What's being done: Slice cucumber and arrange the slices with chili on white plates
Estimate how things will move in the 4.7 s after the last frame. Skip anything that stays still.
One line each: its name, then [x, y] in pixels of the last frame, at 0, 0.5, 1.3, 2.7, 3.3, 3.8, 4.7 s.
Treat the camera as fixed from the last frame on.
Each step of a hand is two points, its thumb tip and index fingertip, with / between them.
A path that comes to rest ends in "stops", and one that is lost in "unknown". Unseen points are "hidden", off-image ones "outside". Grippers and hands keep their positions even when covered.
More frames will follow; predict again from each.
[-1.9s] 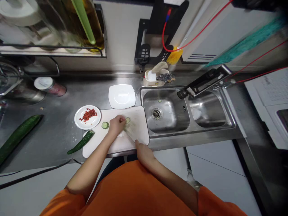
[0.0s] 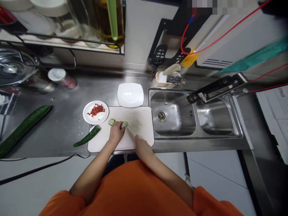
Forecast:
kitchen knife with black handle: [134, 136] [136, 139] [140, 135] [148, 136] stops
square white plate: [130, 95] [130, 95] [130, 95] [130, 95] [130, 96] [131, 120] [131, 122]
left hand: [122, 127]/[124, 123] [117, 124]/[117, 124] [121, 132]/[123, 128] [121, 124]/[123, 121] [122, 104]/[118, 102] [121, 129]/[118, 128] [109, 124]/[109, 121]
right hand: [141, 145]/[136, 139] [146, 150]/[140, 146] [146, 147]/[143, 137] [147, 121]/[148, 116] [144, 101]/[143, 99] [146, 126]/[145, 124] [145, 130]/[147, 124]

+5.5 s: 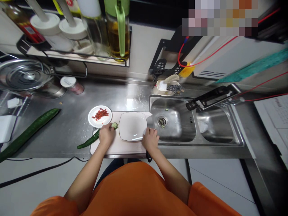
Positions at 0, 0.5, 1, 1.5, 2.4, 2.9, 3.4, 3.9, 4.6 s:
thin cucumber slice: hidden hidden hidden [115, 126] [129, 126] [133, 121] [133, 118] stops
left hand: [112, 127]/[112, 124] [112, 127]/[112, 125] [112, 127]/[111, 127] [116, 127]/[113, 127] [126, 120]/[124, 124] [133, 119]/[131, 118] [130, 116]/[132, 115] [130, 115]/[131, 113] [131, 121]/[134, 117]
right hand: [146, 135]/[148, 128] [146, 135]/[148, 128] [142, 131]/[142, 123] [134, 130]/[133, 125] [132, 125]/[130, 125] [137, 123]/[135, 123] [137, 119]/[135, 119] [137, 119]/[136, 117] [135, 125]/[133, 120]

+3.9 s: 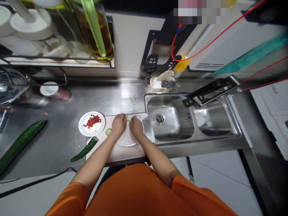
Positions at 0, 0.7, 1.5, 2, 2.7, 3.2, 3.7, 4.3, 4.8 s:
thin cucumber slice: hidden hidden hidden hidden [112, 131] [124, 131] [127, 129] [128, 120] [128, 120]
left hand: [124, 118]/[125, 115] [127, 124]/[129, 120] [107, 130]/[108, 125] [107, 133]/[107, 129] [110, 133]/[110, 133] [123, 130]/[123, 129] [126, 130]/[126, 126] [124, 122]/[124, 120] [124, 122]/[124, 119]
right hand: [132, 122]/[131, 120] [131, 128]/[129, 123] [133, 131]/[131, 127] [134, 135]/[131, 131] [130, 134]/[127, 131] [126, 130]/[125, 130] [130, 128]/[128, 129] [132, 117]/[130, 118] [132, 116]/[131, 118]

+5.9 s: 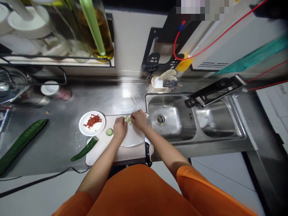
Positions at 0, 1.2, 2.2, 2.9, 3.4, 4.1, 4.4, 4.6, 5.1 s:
thin cucumber slice: hidden hidden [129, 136] [138, 130] stops
left hand: [124, 122]/[125, 119] [108, 133]/[107, 131] [129, 130]/[132, 135] [135, 131]/[134, 131] [134, 129]/[134, 130] [136, 133]/[138, 131] stops
right hand: [132, 116]/[132, 118] [133, 137]/[132, 139] [132, 137]/[130, 136] [141, 128]/[140, 127] [141, 125]/[141, 126] [142, 135]/[139, 127] stops

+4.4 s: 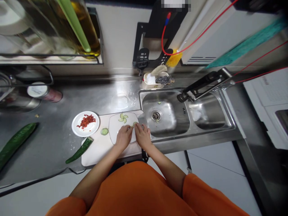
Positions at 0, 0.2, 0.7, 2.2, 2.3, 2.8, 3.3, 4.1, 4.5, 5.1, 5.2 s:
thin cucumber slice: hidden hidden hidden [106, 131] [106, 131] [123, 133] [130, 136] [135, 125] stops
left hand: [131, 130]/[134, 128] [131, 130]/[134, 127] [130, 130]/[132, 127] [103, 133]/[103, 131] [103, 133]/[103, 132] [123, 134]/[122, 132] [129, 134]/[129, 132] [132, 123]/[133, 123] [131, 122]/[133, 123] [132, 122]/[133, 121] [132, 122]/[133, 120]
right hand: [138, 131]/[134, 124] [138, 131]/[135, 124] [137, 131]/[135, 124] [133, 137]/[131, 132] [133, 137]/[130, 133] [126, 133]/[124, 134] [132, 136]/[131, 137] [138, 126]/[137, 126] stops

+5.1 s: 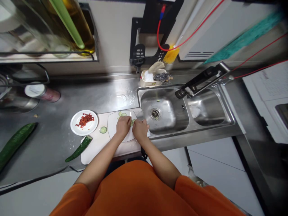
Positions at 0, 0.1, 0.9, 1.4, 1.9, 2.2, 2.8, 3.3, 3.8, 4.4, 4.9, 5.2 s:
thin cucumber slice: hidden hidden hidden hidden [104, 130] [111, 132] [121, 132] stops
left hand: [131, 120]/[132, 119] [130, 120]/[131, 118] [101, 132]/[100, 128] [103, 131]/[101, 128] [103, 131]/[102, 131] [111, 132]/[108, 132] [121, 128]/[120, 131] [121, 132]/[120, 130] [120, 133]/[121, 133] [120, 133]/[122, 130] [115, 132]/[117, 131] [100, 134]/[99, 130]
right hand: [135, 124]/[135, 123] [135, 124]/[135, 123] [134, 136]/[133, 137] [131, 137]/[131, 139] [129, 137]/[129, 139] [123, 135]/[121, 133] [124, 132]/[123, 133] [128, 135]/[127, 133] [127, 135]/[126, 136] [126, 140]/[126, 140] stops

